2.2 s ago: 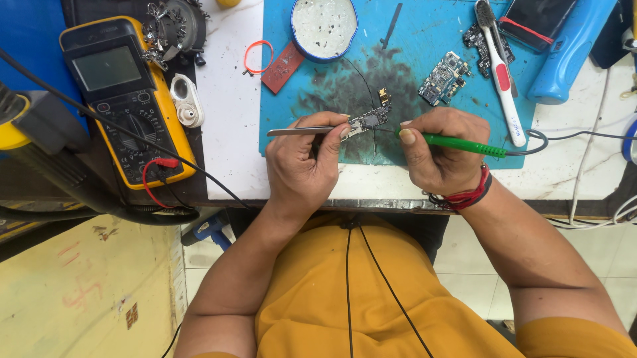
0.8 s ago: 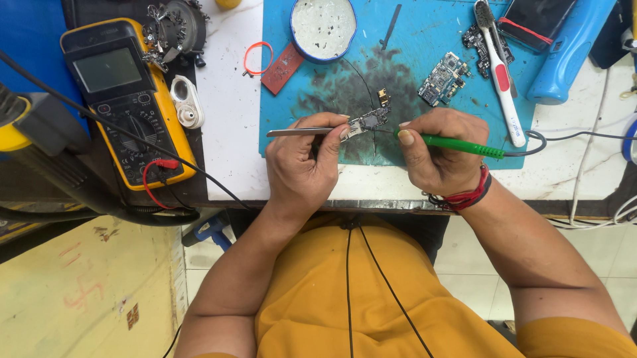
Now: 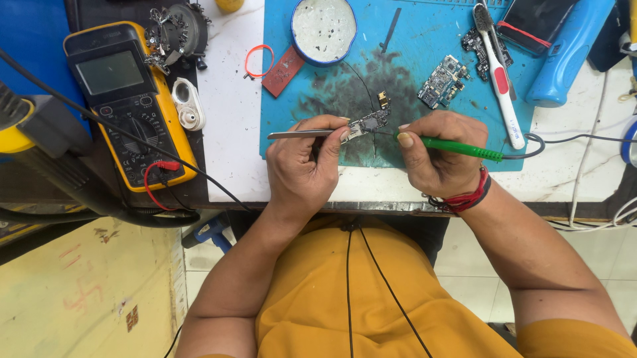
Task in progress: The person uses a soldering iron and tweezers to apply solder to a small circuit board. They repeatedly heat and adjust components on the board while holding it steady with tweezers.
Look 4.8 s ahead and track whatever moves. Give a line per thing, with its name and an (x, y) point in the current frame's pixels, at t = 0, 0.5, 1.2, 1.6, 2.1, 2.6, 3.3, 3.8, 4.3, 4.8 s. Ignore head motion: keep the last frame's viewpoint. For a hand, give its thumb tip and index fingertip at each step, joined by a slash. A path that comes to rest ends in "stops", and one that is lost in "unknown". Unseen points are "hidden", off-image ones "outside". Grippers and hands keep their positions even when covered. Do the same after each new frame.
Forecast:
green soldering iron: (444, 145) (443, 145) (444, 145) (443, 146) (444, 146) (443, 145) (443, 146) (437, 135) (399, 125) (431, 142)
metal tweezers: (306, 133) (305, 133) (305, 133) (305, 133) (306, 133) (306, 133) (305, 134) (296, 135) stops
narrow circuit board with gold connector: (367, 123) (367, 122) (367, 123) (367, 123) (368, 123) (367, 123) (367, 124) (365, 127) (359, 134) (361, 128)
right hand: (402, 130)/(411, 132) (401, 130)/(410, 134) (402, 130)/(410, 134) (402, 130)/(410, 134) (402, 130)/(411, 134) (402, 130)/(410, 134) (402, 130)/(410, 134) (408, 119)/(406, 109) (375, 139)/(376, 115) (418, 134)/(425, 117)

